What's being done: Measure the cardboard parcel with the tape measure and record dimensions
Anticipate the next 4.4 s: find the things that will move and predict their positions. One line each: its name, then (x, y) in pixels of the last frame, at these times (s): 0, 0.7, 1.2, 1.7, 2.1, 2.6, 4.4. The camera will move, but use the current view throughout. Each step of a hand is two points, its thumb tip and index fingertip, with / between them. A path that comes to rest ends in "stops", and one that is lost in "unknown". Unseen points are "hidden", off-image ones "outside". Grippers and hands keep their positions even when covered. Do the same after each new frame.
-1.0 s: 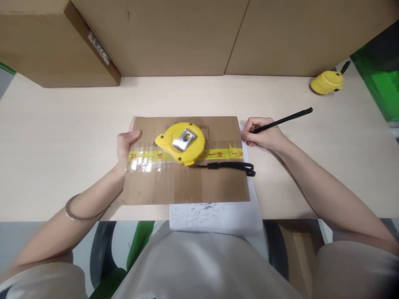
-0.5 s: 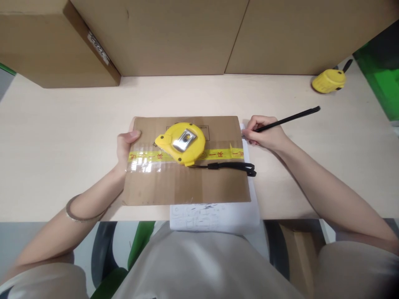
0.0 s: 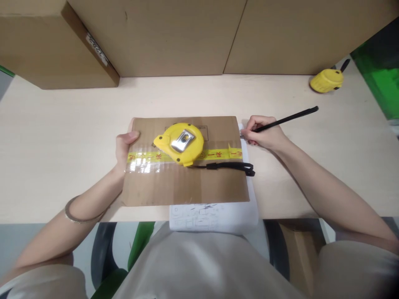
cardboard parcel with yellow tape: (185, 161) (185, 161) (184, 161) (184, 161) (184, 163) (185, 166) (172, 174)
yellow tape measure with metal clip: (183, 144) (183, 144) (183, 144) (183, 144) (183, 144) (170, 151) (213, 173)
black pen: (283, 120) (286, 120) (285, 120) (268, 108) (245, 122) (224, 127) hidden
right hand: (238, 134)/(251, 136) (239, 134)/(253, 134) (239, 134)/(252, 135) (241, 126)/(258, 135) (247, 116)/(258, 123) (158, 170)/(168, 136) (213, 185)/(190, 174)

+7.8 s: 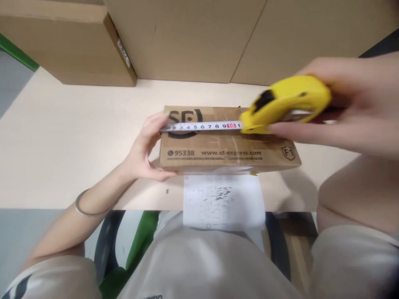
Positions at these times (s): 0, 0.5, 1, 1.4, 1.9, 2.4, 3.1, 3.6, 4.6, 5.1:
cardboard parcel with yellow tape: (228, 140) (212, 146) (204, 148) (202, 147) (201, 144) (199, 153) stops
yellow tape measure with metal clip: hidden (263, 90) (215, 155) stops
black pen: hidden hidden hidden (249, 121) (287, 133) (284, 132) (285, 128) (286, 128) (289, 129) (290, 131)
left hand: (170, 183)/(162, 115) (156, 117)/(173, 117) (164, 117)/(178, 121) (160, 117)/(179, 123) (160, 114)/(177, 116) (160, 120)/(163, 121) (160, 120)/(163, 119) (161, 120)/(164, 119) (161, 121)/(166, 121) (161, 120)/(163, 123)

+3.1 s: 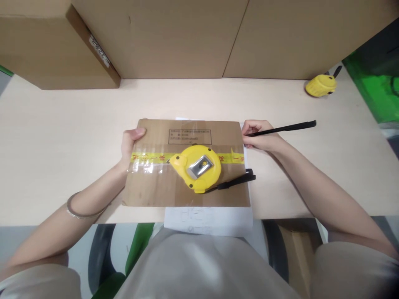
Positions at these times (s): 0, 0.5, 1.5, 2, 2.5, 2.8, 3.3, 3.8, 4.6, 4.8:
cardboard parcel with yellow tape: (188, 163) (188, 162) (188, 162) (188, 163) (188, 163) (189, 162) (193, 162) (191, 167) (195, 168) (194, 164)
yellow tape measure with metal clip: (199, 168) (199, 168) (199, 168) (199, 168) (199, 168) (199, 168) (199, 168) (203, 175) (196, 138) (281, 138)
black pen: (282, 129) (283, 128) (287, 129) (288, 132) (289, 130) (289, 129) (242, 124) (221, 120) stops
left hand: (141, 128)/(147, 125) (142, 128)/(148, 125) (142, 129)/(150, 127) (141, 128)/(147, 130) (140, 129)/(146, 126) (142, 128)/(159, 123) (147, 130)/(164, 128) (130, 125)/(153, 126) (151, 144)/(160, 139) (150, 146)/(162, 137)
right hand: (233, 142)/(246, 138) (236, 142)/(246, 138) (238, 142)/(248, 139) (238, 142)/(249, 140) (238, 142)/(250, 140) (237, 142)/(250, 139) (240, 123)/(258, 134) (190, 188)/(204, 162) (188, 157)/(179, 127) (257, 156)/(261, 123)

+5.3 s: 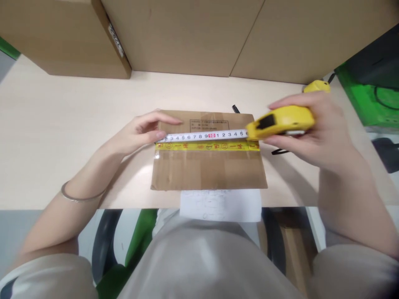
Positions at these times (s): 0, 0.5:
yellow tape measure with metal clip: (282, 123) (220, 139)
left hand: (166, 135)/(175, 123) (171, 150)/(180, 123)
right hand: (252, 142)/(258, 111) (225, 164)/(211, 143)

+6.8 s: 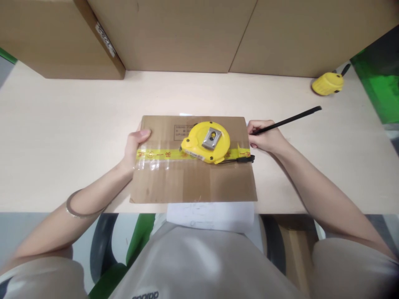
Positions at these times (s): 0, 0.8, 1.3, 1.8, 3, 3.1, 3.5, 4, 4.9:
cardboard parcel with yellow tape: (194, 159) (194, 159) (194, 159) hidden (191, 160) (190, 159) (185, 166) (190, 166) (189, 168)
yellow tape measure with metal clip: (208, 142) (208, 142) (208, 142) (208, 142) (208, 142) (208, 142) (202, 144) (174, 142) (177, 136)
black pen: (287, 120) (289, 120) (291, 118) (291, 117) (250, 122) stops
left hand: (150, 129)/(163, 120) (152, 129)/(167, 124) (147, 129)/(166, 129) unknown
right hand: (235, 138)/(252, 139) (238, 136)/(252, 139) (238, 136)/(254, 138) (240, 136)/(255, 137) (258, 112)/(266, 124) (260, 105)/(258, 115) (185, 167)/(193, 127) (171, 154)/(147, 132) (169, 152)/(155, 127)

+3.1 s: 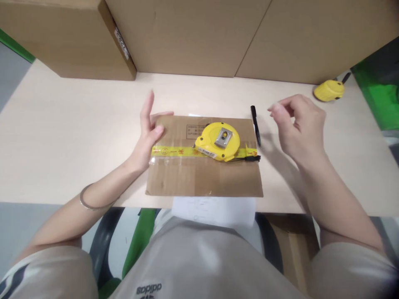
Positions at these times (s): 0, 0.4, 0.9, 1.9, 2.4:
cardboard parcel with yellow tape: (204, 155) (201, 161) (203, 162) (204, 163) (205, 159)
yellow tape measure with metal clip: (219, 141) (213, 143) (187, 140) (190, 135) (252, 176)
left hand: (165, 124)/(164, 101) (150, 116)/(174, 130) (166, 134)/(175, 128) (149, 119)/(172, 128) unknown
right hand: (267, 109)/(264, 118) (198, 163)/(208, 126) (185, 151)/(165, 129) (184, 149)/(173, 125) (247, 183)/(231, 168)

